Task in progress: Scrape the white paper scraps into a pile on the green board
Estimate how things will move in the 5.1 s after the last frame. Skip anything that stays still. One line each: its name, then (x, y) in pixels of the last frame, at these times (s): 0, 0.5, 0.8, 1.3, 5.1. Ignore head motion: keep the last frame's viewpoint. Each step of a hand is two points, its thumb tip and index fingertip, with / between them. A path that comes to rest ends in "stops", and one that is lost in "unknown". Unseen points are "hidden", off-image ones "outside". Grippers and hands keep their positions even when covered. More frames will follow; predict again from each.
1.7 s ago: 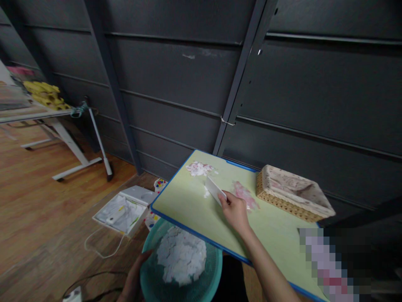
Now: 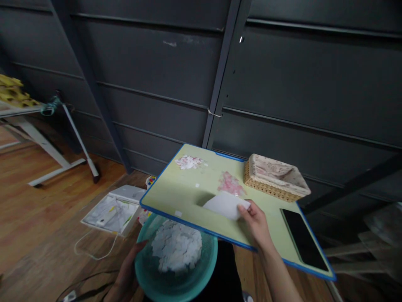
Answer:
white scraper card: (226, 205) (293, 201) (231, 194) (195, 200) (220, 172)
right hand: (242, 206)/(241, 207) (300, 206)/(300, 204) (242, 198)/(240, 196) (206, 208)/(199, 204) (227, 171)/(225, 171)

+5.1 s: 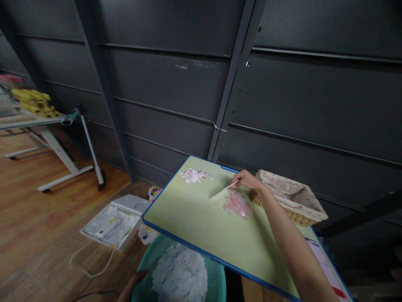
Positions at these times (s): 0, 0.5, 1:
white scraper card: (226, 188) (221, 175) (210, 201)
right hand: (233, 187)/(231, 186) (232, 175)/(229, 175) (225, 200)/(219, 203)

